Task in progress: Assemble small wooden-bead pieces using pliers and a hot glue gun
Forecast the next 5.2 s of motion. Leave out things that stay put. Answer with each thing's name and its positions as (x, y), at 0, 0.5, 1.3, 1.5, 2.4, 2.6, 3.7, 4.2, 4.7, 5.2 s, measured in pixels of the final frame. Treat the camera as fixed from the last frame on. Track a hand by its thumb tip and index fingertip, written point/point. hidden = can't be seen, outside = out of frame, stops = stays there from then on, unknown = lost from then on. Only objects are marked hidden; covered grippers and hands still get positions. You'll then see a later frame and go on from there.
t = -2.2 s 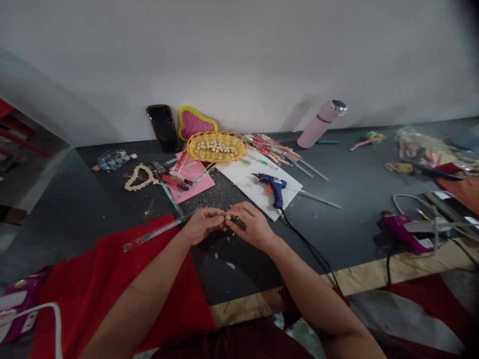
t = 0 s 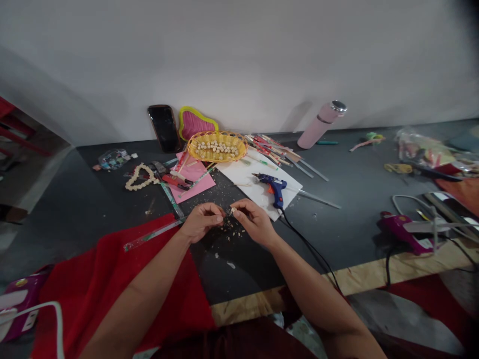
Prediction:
small black cutting tool: (228, 214) (228, 214) (236, 218) (236, 219) (236, 222) (242, 210) hidden (237, 223) (236, 225) (236, 222)
small wooden bead: (233, 210) (233, 210) (225, 216) (224, 217) (225, 220) (226, 227) (222, 223) (225, 221) (224, 224) (225, 219)
left hand: (223, 218)/(219, 217) (222, 215)/(221, 217) (225, 220)/(225, 204) (225, 219)/(225, 203) (225, 221)/(227, 202) (225, 228)/(231, 205) (221, 223)/(227, 201) stops
right hand: (236, 212)/(231, 208) (235, 212)/(231, 207) (227, 220)/(222, 212) (227, 221)/(222, 212) (228, 223)/(224, 217) (237, 213)/(232, 205) (241, 209)/(245, 218) (226, 226)/(222, 221) (225, 227)/(222, 225) (228, 224)/(224, 217)

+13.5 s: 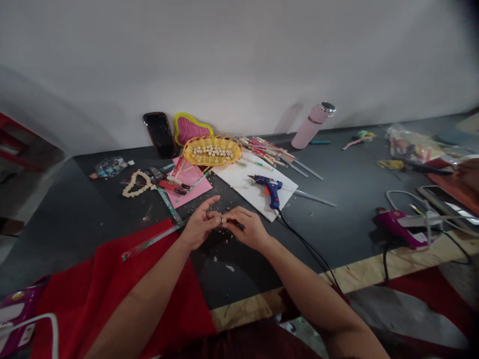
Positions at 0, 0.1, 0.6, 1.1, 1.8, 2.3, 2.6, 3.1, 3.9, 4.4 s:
small black cutting tool: (234, 222) (234, 223) (234, 222) (234, 224) (232, 226) (237, 217) (238, 216) (232, 163) (235, 215) (260, 212)
small wooden bead: (224, 219) (224, 220) (225, 220) (223, 222) (222, 223) (227, 214) (231, 211) (223, 154) hidden hidden
left hand: (222, 220)/(218, 197) (222, 220)/(218, 198) (223, 221)/(219, 198) (222, 222)/(219, 198) (222, 223)/(219, 199) (216, 215)/(216, 198) (213, 213)/(214, 198) (211, 212)/(214, 200) (221, 233)/(229, 207) (197, 224)/(201, 207)
right hand: (226, 225)/(222, 220) (225, 225)/(223, 220) (226, 224)/(222, 220) (225, 225)/(221, 222) (223, 225)/(220, 224) (229, 218)/(225, 212) (233, 216)/(228, 208) (226, 162)/(220, 155) (234, 218)/(228, 215) (247, 210)/(249, 217)

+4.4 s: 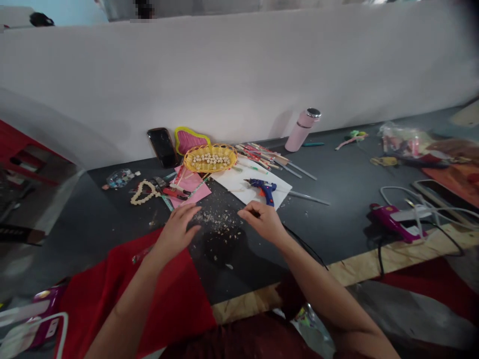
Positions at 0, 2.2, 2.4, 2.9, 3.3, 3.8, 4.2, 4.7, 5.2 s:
small black cutting tool: (253, 212) (239, 217) (237, 219) (237, 218) (246, 222) (231, 224) hidden hidden hidden
right hand: (241, 211)/(243, 217) (242, 217)/(232, 215) (242, 220)/(233, 219) (242, 220)/(233, 217) (243, 227)/(239, 224) (236, 224)/(234, 226) (231, 230)/(227, 232) (232, 232)/(227, 229) (232, 230)/(228, 233)

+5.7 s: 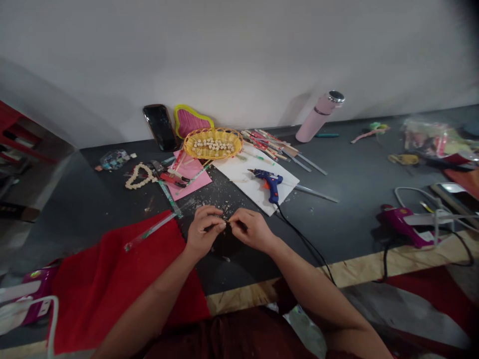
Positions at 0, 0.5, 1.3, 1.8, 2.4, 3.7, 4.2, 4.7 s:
blue hot glue gun: (272, 179) (272, 179) (272, 179) (272, 179) (272, 180) (311, 173) (273, 182) (264, 183)
left hand: (224, 224)/(225, 225) (223, 223)/(226, 224) (214, 221)/(218, 219) (214, 220)/(216, 220) (211, 218)/(215, 214) (215, 218)/(217, 207) (252, 199)/(248, 185) (245, 187)/(244, 190)
right hand: (234, 223)/(231, 225) (231, 224)/(226, 224) (235, 221)/(232, 219) (257, 198)/(254, 194) (270, 191)/(276, 192) (304, 180)/(297, 174) (280, 187)/(267, 184) (270, 191)/(260, 187)

